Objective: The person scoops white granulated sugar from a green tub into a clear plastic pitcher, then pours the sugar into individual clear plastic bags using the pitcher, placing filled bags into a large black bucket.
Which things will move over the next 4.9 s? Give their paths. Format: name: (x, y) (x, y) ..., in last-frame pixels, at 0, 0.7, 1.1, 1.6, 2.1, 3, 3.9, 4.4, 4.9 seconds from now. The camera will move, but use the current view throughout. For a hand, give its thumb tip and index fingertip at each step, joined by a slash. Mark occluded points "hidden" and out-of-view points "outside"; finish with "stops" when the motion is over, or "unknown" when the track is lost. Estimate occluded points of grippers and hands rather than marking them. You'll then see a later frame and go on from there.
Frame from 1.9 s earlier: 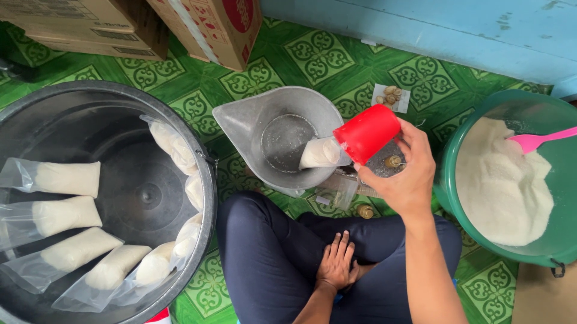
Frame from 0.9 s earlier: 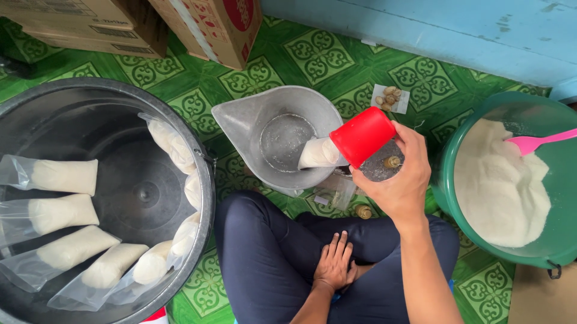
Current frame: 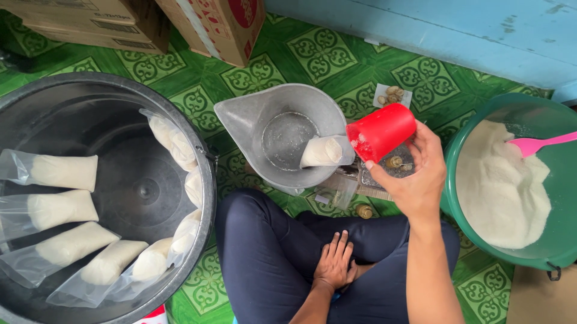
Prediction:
red plastic cup: (381, 132) (366, 136) (380, 132) (370, 134) (363, 136) (374, 132) (374, 132) (431, 156) (542, 218)
left hand: (353, 262)/(349, 241) (353, 262)/(349, 240) (353, 261)/(349, 239) (353, 261)/(349, 239) (353, 260)/(349, 239) (352, 260)/(349, 239) (352, 260)/(349, 239) (353, 264)/(349, 242) (356, 274)/(352, 253)
right hand: (372, 167)/(410, 124) (356, 164)/(398, 125) (373, 165)/(405, 125) (360, 166)/(400, 124) (354, 165)/(392, 125) (361, 165)/(403, 125) (367, 164)/(399, 125) (437, 189)/(458, 153) (507, 229)/(549, 215)

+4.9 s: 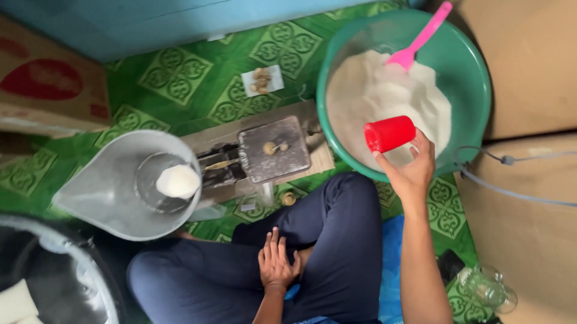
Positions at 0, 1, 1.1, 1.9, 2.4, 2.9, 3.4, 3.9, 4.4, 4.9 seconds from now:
red plastic cup: (389, 134) (395, 135) (399, 137) (263, 145) (161, 161) (135, 172) (148, 162) (161, 154) (133, 172) (157, 156)
right hand: (369, 159)/(394, 128) (393, 155)/(415, 131) (397, 157)/(420, 134) (271, 176)/(283, 129) (177, 195)/(170, 142) (157, 200)/(137, 153) (165, 192)/(158, 142) (177, 187)/(174, 136) (154, 195)/(135, 154) (173, 188)/(169, 137)

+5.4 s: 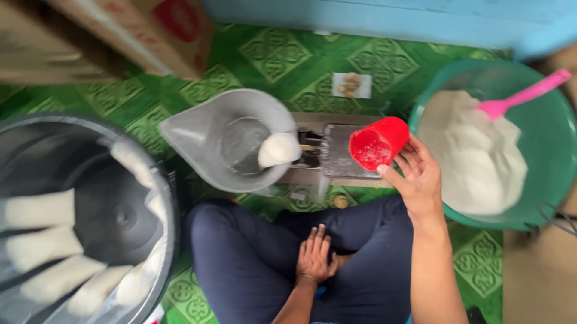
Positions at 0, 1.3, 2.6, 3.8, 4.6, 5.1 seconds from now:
red plastic cup: (379, 143) (450, 167) (364, 135) (286, 125) (312, 121) (315, 121)
right hand: (384, 174)/(402, 135) (442, 184)/(472, 168) (365, 168)/(390, 127) (287, 157)/(305, 109) (317, 154)/(333, 108) (319, 153)/(336, 108)

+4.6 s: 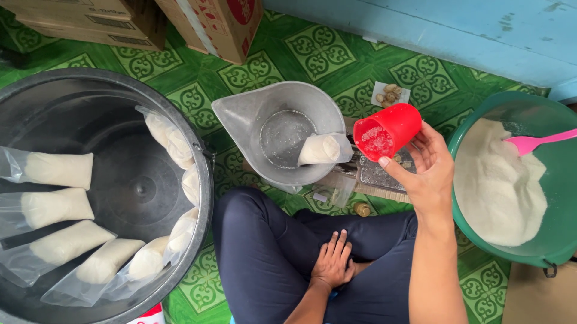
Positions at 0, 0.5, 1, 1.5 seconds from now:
red plastic cup: (387, 131) (389, 131) (374, 133) (363, 134)
right hand: (386, 165)/(411, 123) (388, 164)/(413, 123) (366, 166)/(403, 124) (355, 164)/(392, 123)

